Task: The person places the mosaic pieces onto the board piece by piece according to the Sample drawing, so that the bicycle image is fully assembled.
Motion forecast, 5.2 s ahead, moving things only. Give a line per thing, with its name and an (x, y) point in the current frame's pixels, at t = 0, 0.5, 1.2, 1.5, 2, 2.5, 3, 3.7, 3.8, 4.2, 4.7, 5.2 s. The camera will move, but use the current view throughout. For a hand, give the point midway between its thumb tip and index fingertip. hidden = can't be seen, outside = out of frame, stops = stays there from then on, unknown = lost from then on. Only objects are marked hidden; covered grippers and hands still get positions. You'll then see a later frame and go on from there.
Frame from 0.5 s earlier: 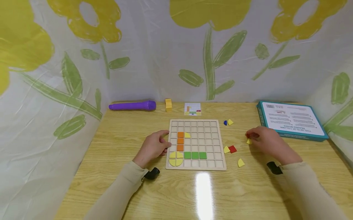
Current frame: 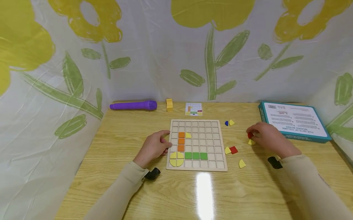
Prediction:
red quarter-circle tile: (250, 135) (249, 133) (247, 134) (231, 139) (213, 148) stops
right hand: (243, 135) (240, 134) (240, 135) (225, 140) (208, 148) (205, 149) (205, 150) (206, 149) (206, 149) (208, 149) (228, 152) (228, 150)

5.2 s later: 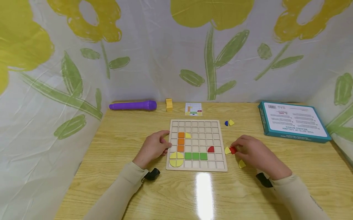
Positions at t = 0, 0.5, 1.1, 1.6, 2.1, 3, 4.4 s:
red square tile: (233, 150) (233, 150) (233, 149) (219, 149) stops
right hand: (228, 150) (228, 151) (227, 150) (214, 150) (213, 150) (213, 149) (228, 126)

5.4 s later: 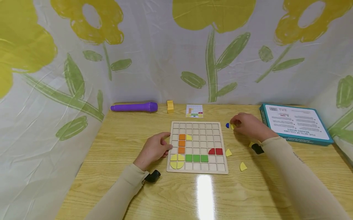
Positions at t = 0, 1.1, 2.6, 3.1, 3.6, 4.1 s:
yellow quarter-circle tile: (232, 126) (220, 149) (212, 159) stops
right hand: (227, 126) (216, 150) (208, 158) (208, 158) (210, 159) (225, 156)

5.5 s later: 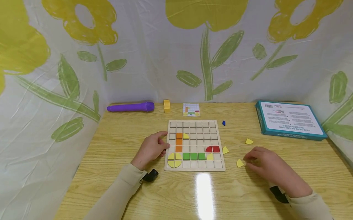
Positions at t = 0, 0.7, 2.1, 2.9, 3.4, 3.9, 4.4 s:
yellow quarter-circle tile: (240, 163) (240, 163) (227, 159) (217, 155) stops
right hand: (238, 162) (238, 166) (222, 159) (212, 156) stops

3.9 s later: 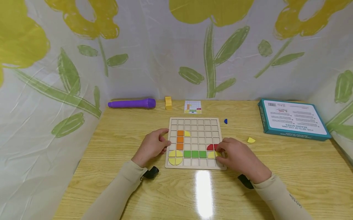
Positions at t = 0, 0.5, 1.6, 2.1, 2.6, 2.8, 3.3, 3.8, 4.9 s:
yellow quarter-circle tile: hidden hidden (226, 149) (227, 147) (227, 147) (227, 149) (215, 157) (212, 161) (212, 161)
right hand: (212, 155) (211, 155) (223, 150) (222, 148) (222, 147) (222, 149) (211, 158) (208, 162) (207, 162)

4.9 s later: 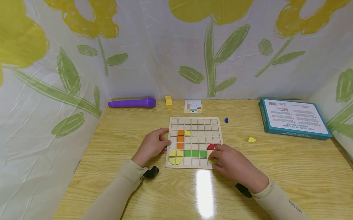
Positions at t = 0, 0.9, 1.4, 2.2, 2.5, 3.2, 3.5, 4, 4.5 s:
yellow quarter-circle tile: (252, 140) (251, 140) (251, 139) (248, 142) (239, 146) (220, 159) stops
right hand: (207, 162) (231, 149) (243, 141) (241, 143) (232, 147) (214, 160) stops

